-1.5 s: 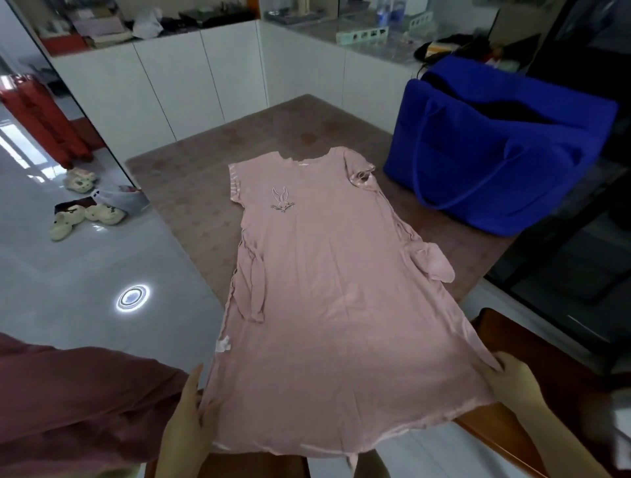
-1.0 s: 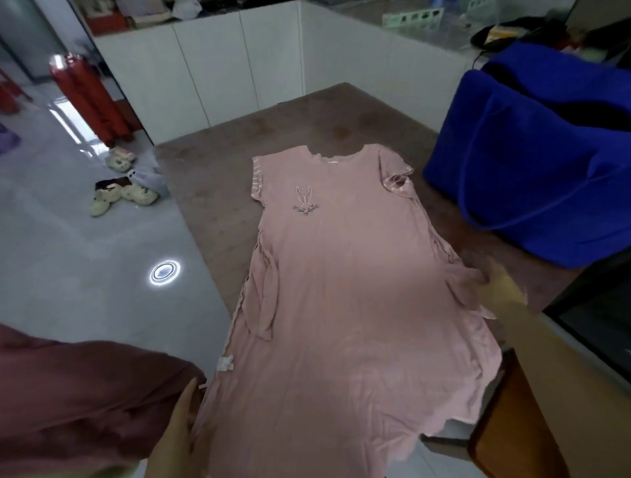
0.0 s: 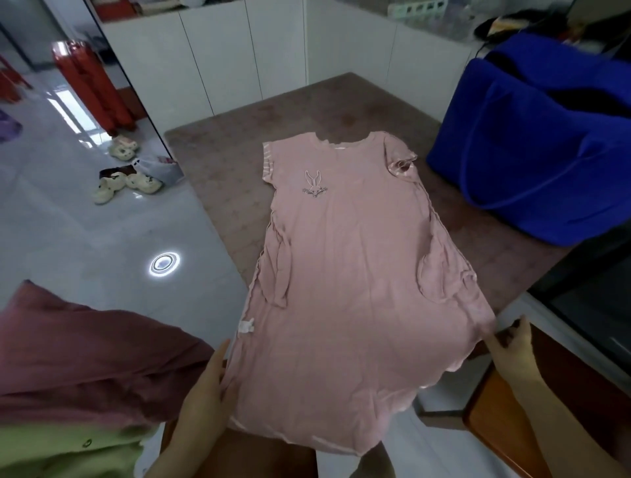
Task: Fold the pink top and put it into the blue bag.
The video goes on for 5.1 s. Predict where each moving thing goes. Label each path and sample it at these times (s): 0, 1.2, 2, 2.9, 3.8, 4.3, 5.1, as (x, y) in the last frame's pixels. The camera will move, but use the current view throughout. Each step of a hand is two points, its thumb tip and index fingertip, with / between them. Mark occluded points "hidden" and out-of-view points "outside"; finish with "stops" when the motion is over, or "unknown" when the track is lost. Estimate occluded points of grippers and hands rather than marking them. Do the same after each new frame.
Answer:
light pink top: (350, 271) (352, 280) (348, 185) (346, 205) (347, 193) (347, 192) (352, 232)
left hand: (238, 383)/(227, 339) (217, 280)/(220, 267) (268, 137)/(247, 117) (268, 168)/(265, 173) (261, 131)/(258, 133) (297, 178)/(284, 171) (263, 277)/(259, 243)
right hand: (477, 332)/(521, 316) (558, 301)/(549, 290) (420, 122)/(427, 111) (405, 153)/(401, 153) (406, 122)/(421, 119) (394, 175)/(401, 161) (444, 274)/(467, 249)

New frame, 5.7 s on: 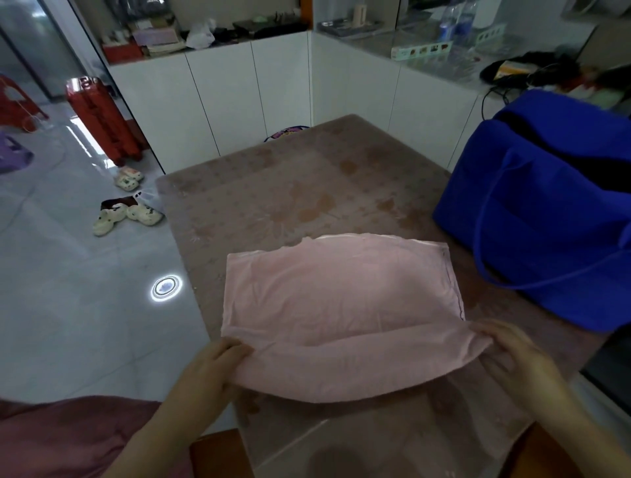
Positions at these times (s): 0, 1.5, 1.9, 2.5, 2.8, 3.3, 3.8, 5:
light pink top: (345, 315) (352, 273) (360, 269) (390, 265) (395, 273) (394, 280) (479, 273) (512, 197)
left hand: (244, 384)/(254, 355) (262, 290)/(233, 268) (284, 260)/(271, 221) (407, 267)/(387, 236) (388, 286)/(374, 261) (357, 277)/(352, 250) (414, 251)/(433, 228) (488, 179)/(485, 180)
right hand: (481, 369)/(472, 329) (330, 287)/(329, 266) (357, 283)/(363, 263) (414, 252)/(425, 227) (430, 261)/(457, 243) (422, 264)/(446, 237) (530, 281)/(508, 260) (532, 207)/(519, 199)

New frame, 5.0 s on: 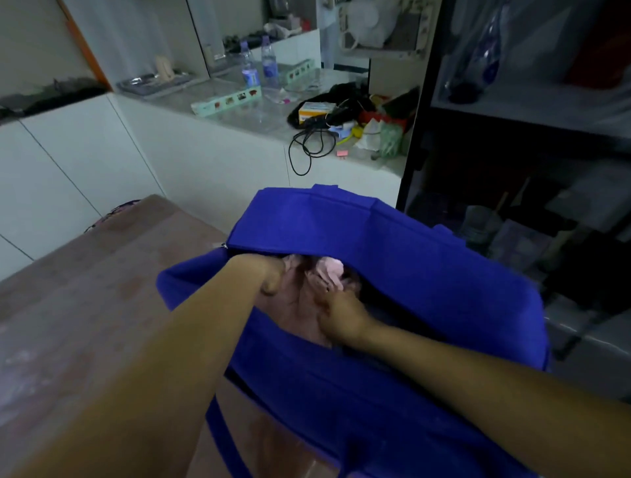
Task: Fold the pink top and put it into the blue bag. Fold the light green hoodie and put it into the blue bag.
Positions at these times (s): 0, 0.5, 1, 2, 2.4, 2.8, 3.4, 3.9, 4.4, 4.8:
light pink top: (306, 298) (294, 304) (290, 302) hidden hidden hidden hidden hidden hidden hidden
left hand: (269, 285)/(277, 277) (285, 281)/(282, 272) (263, 315)/(259, 307) outside unknown
right hand: (325, 312)/(315, 296) (306, 316)/(296, 293) (286, 313)/(284, 302) unknown

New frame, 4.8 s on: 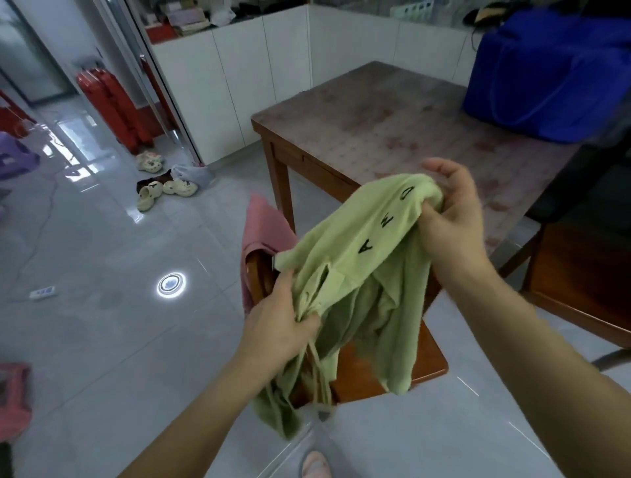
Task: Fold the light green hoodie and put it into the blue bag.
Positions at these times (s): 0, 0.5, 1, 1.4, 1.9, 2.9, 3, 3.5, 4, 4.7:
light green hoodie: (355, 276) (530, 272) (625, 348) outside outside (566, 145) (565, 104) (490, 98) (434, 191) (429, 184)
left hand: (325, 311)/(300, 255) (568, 179)/outside outside outside outside outside outside outside (397, 152)/(388, 140) (379, 92)/(366, 83)
right hand: (409, 196)/(420, 160) outside outside outside outside outside outside outside (455, 131)/(445, 116) (437, 84)/(439, 67)

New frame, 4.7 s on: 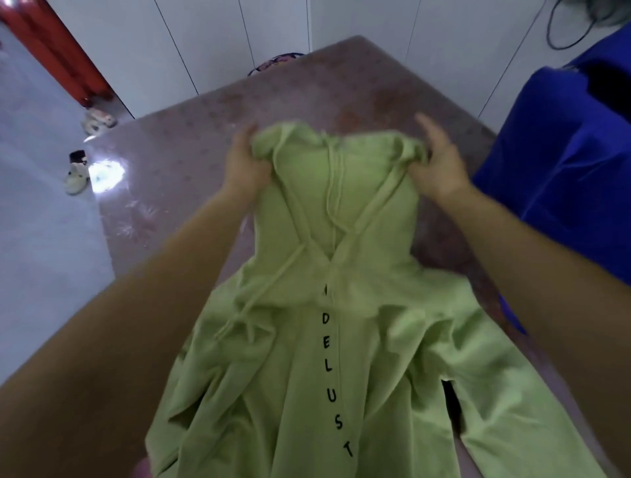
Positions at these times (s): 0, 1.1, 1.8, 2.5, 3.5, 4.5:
light green hoodie: (335, 370) (325, 394) (319, 389) (329, 395) (327, 381) (331, 400)
left hand: (272, 159)/(252, 129) (139, 295)/(116, 274) (138, 354)/(154, 354) (267, 358)/(292, 322) (225, 325)/(235, 302) (388, 374)/(374, 317)
right hand: (403, 161)/(420, 116) (541, 340)/(543, 306) (292, 398)/(313, 337) (403, 341)/(435, 316) (435, 300)/(453, 293) (535, 435)/(572, 405)

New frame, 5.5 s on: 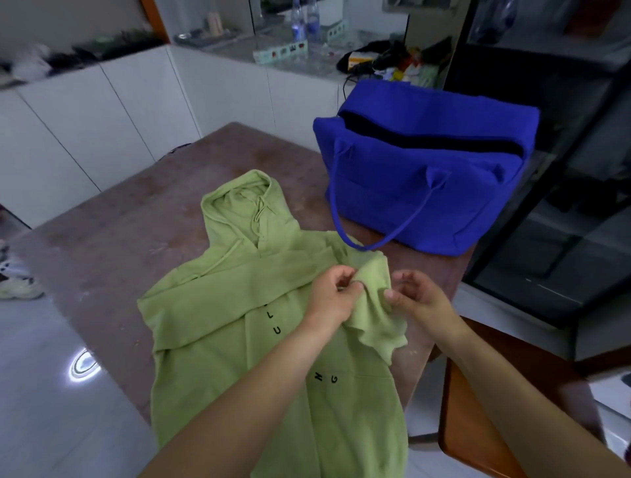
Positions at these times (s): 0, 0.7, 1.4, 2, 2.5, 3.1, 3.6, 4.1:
light green hoodie: (276, 335) (268, 336) (267, 343) (275, 342) (270, 321) (271, 329) (268, 348) (264, 377)
left hand: (361, 282)/(361, 276) (393, 339)/(351, 252) (384, 347)/(322, 253) (264, 291)/(266, 284) (195, 277)/(192, 284) (185, 314)/(163, 303) (208, 454)/(172, 431) outside/(139, 474)
right hand: (382, 293)/(386, 279) (367, 261)/(354, 245) (336, 265)/(335, 266) (347, 317)/(364, 307) (332, 231)/(341, 235) (329, 285)/(336, 267) (375, 415)/(382, 371) (455, 430)/(448, 386)

